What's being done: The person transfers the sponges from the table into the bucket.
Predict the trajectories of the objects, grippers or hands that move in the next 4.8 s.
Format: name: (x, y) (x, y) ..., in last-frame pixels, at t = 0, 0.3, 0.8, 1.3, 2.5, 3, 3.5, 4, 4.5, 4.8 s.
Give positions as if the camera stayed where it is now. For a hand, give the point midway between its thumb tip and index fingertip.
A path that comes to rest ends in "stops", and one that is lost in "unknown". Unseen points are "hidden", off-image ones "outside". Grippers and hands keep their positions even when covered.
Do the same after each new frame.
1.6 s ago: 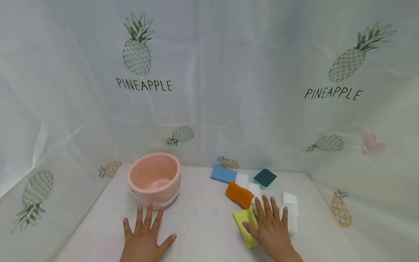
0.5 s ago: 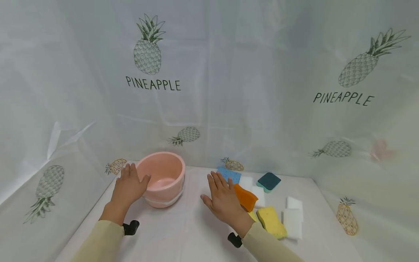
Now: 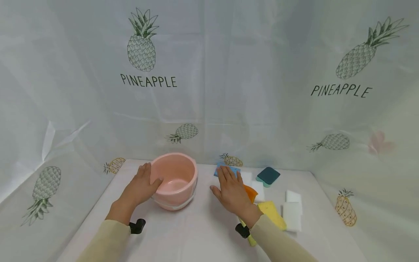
pink plastic bucket: (174, 181) (187, 189) (201, 204) (204, 205) (204, 211) stops
lemon-yellow flat rectangular sponge: (252, 227) (252, 227) (252, 227) (252, 227) (252, 227) (252, 227) (252, 221) (250, 220) (254, 208) (251, 184)
left hand: (154, 173) (168, 178) (186, 188) (185, 192) (184, 197) stops
right hand: (215, 179) (220, 174) (223, 182) (226, 191) (236, 198) (264, 219) (259, 240) (262, 240) (270, 223) (266, 197)

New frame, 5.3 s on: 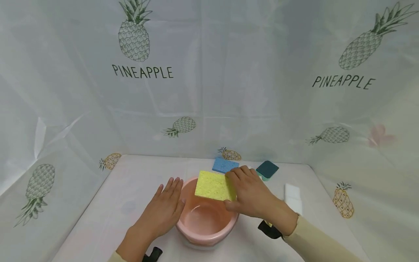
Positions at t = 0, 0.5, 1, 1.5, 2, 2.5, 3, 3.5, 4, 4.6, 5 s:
lemon-yellow flat rectangular sponge: (215, 186) (206, 199) (201, 204) (201, 205) (201, 207) (201, 207) (202, 212) (203, 220) stops
right hand: (228, 192) (216, 202) (208, 206) (208, 208) (208, 209) (209, 210) (209, 211) (208, 202) (236, 168) (242, 167) (236, 170)

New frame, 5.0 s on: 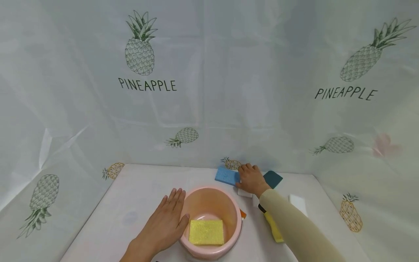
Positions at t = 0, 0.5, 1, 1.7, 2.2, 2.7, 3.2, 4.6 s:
blue rectangular sponge: (228, 176) (227, 176) (227, 176) (231, 171) (234, 172) (235, 172) (225, 177) (205, 214)
right hand: (239, 179) (238, 181) (237, 180) (243, 176) (245, 177) (248, 177) (239, 184) (216, 216)

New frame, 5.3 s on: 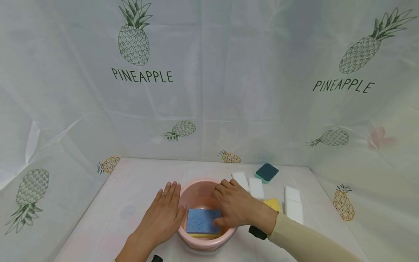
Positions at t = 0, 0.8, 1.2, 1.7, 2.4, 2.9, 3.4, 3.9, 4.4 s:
golden-yellow wavy scrub sponge: (272, 206) (272, 206) (272, 206) (272, 206) (272, 206) (277, 216) (276, 216) (272, 211) (266, 201)
right hand: (213, 212) (223, 195) (248, 180) (274, 182) (285, 211) (283, 229) (283, 230) (284, 220) (278, 208)

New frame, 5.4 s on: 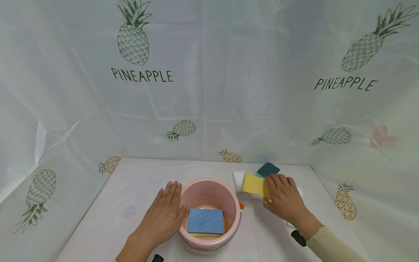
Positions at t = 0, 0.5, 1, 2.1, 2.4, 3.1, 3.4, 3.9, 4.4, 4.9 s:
golden-yellow wavy scrub sponge: (257, 186) (237, 175) (215, 191) (205, 206) (205, 208) (207, 215) stops
right hand: (269, 191) (251, 182) (222, 194) (212, 207) (212, 209) (212, 205) (215, 199) (237, 178) (254, 179) (247, 203)

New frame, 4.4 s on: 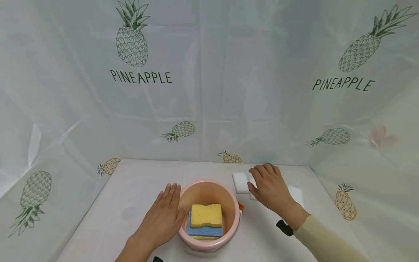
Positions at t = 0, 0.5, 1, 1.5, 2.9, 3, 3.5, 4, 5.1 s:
orange wavy scrub sponge: (242, 207) (242, 207) (240, 201) (239, 198) (242, 183) (242, 181) (228, 176) (208, 195) (204, 205)
right hand: (253, 180) (246, 204) (245, 206) (243, 204) (255, 190) (255, 188) (241, 183) (219, 199) (213, 207)

